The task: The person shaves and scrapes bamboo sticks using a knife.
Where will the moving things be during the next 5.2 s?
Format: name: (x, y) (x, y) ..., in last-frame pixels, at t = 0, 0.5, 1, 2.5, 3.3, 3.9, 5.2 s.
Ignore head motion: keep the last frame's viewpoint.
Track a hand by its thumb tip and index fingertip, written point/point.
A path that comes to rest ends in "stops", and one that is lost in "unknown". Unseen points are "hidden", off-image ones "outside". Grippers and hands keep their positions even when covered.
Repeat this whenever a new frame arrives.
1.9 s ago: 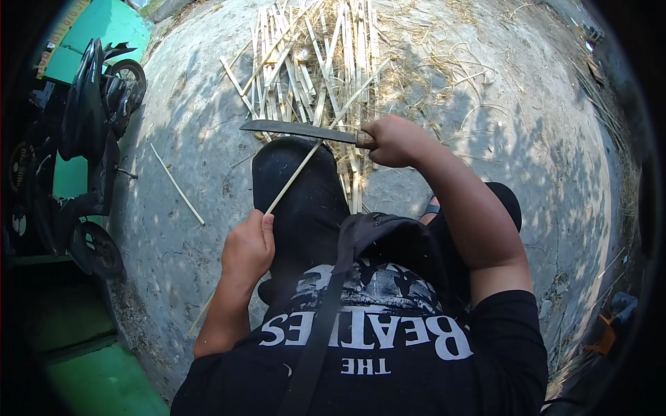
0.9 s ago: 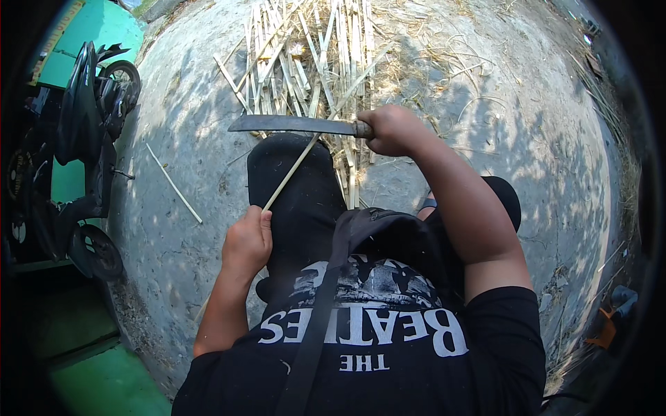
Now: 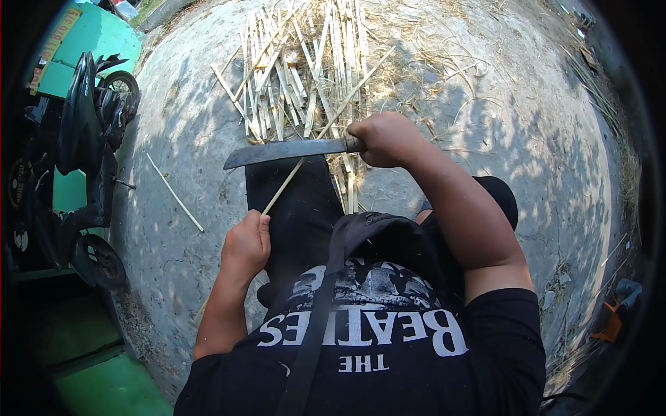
long knife with wooden handle: (302, 149) (310, 138) (306, 141) (364, 57) (307, 132) (297, 127) (347, 97)
long thin bamboo strip: (293, 173) (289, 182) (274, 191) (276, 184) (292, 178) (294, 170) (290, 179)
left hand: (266, 216)/(258, 226) (256, 230)/(251, 239) (238, 244)/(235, 254) (230, 258)/(227, 265) (263, 224)/(259, 236) (266, 219)/(261, 232) (249, 232)/(245, 245)
right hand: (372, 142)/(370, 135) (382, 135)/(377, 129) (378, 137)/(373, 132) (408, 101)/(409, 95) (372, 145)/(370, 139) (365, 140)/(360, 134) (401, 124)/(397, 118)

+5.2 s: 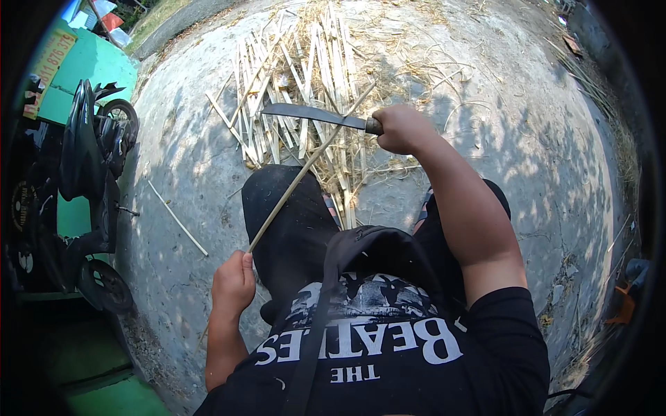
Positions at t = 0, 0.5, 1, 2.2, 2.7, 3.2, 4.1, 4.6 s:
long knife with wooden handle: (330, 118) (332, 101) (334, 94) (298, 166) (295, 164) (293, 153) (292, 181) (311, 132)
long thin bamboo strip: (283, 201) (264, 205) (260, 209) (286, 202) (285, 202) (285, 200) (288, 194) (288, 193)
left hand: (248, 254)/(245, 266) (234, 258)/(233, 270) (230, 265)/(229, 275) (255, 256)/(257, 269) (260, 254)/(259, 266) (262, 252)/(260, 265) stops
right hand: (384, 137)/(380, 132) (386, 127)/(382, 123) (388, 123)/(384, 117) (360, 156)/(357, 150) (358, 158)/(352, 153) (352, 159)/(348, 154) (348, 165)/(346, 161) (369, 138)/(367, 133)

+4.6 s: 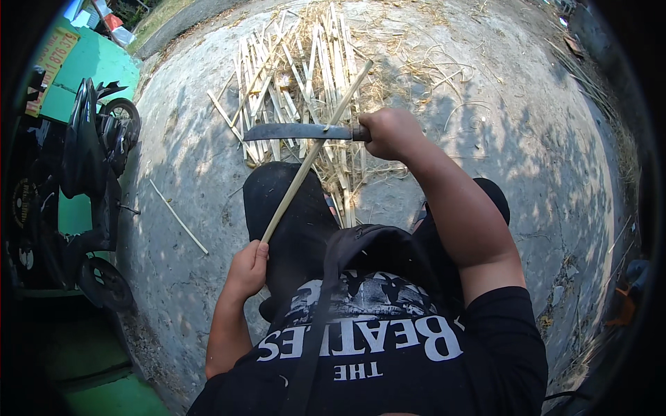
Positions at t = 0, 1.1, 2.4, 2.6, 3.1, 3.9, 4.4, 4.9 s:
long knife with wooden handle: (315, 131) (287, 199) (311, 115) (290, 188) (304, 140) (299, 154) (319, 105) (340, 93)
long thin bamboo strip: (291, 191) (290, 188) (291, 189) (291, 189) (290, 190) (285, 206) (271, 213) (277, 211)
left hand: (265, 244)/(264, 258) (271, 244)/(266, 256) (268, 242)/(264, 254) (268, 244)/(264, 256) (267, 242)/(264, 255) (260, 258)/(262, 270) (253, 266)/(252, 279) (248, 265)/(245, 277)
right hand: (373, 139)/(371, 134) (336, 169)/(342, 165) (364, 126)/(368, 126) (345, 153)/(350, 151) (360, 142)/(360, 139) (353, 150)/(357, 146) (377, 126)/(378, 125) (386, 115)/(388, 112)

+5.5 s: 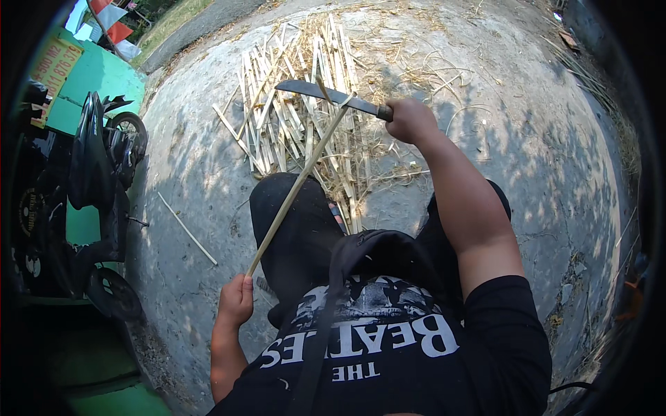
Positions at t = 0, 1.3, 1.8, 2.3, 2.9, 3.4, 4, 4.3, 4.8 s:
long knife with wooden handle: (341, 99) (408, 44) (313, 134) (335, 113) (332, 106) (345, 96) (373, 64) (297, 178) (294, 166)
long thin bamboo strip: (276, 224) (278, 216) (292, 207) (295, 211) (294, 209) (287, 216) (278, 218) (281, 209) (285, 210)
left hand: (249, 276)/(248, 288) (254, 271)/(255, 284) (273, 255)/(269, 268) (274, 254)/(269, 265) (273, 253)/(268, 265) (263, 263)/(259, 275) (260, 268)/(260, 280) (266, 259)/(271, 275) (267, 258)/(266, 271)
right hand: (387, 122)/(387, 119) (397, 96)/(400, 99) (368, 149)/(367, 144) (380, 139)/(378, 134) (380, 134)/(378, 131) (387, 127)/(386, 123) (395, 109)/(399, 105) (352, 156)/(354, 151) (356, 160)/(353, 158)

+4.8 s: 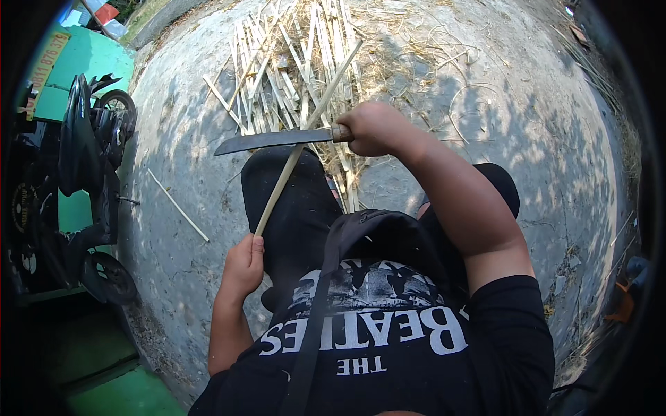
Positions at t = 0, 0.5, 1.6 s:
long knife with wooden handle: (290, 137) (293, 154) (308, 122)
left hand: (260, 238)/(260, 251) (263, 237)/(259, 245) (267, 229)/(263, 238)

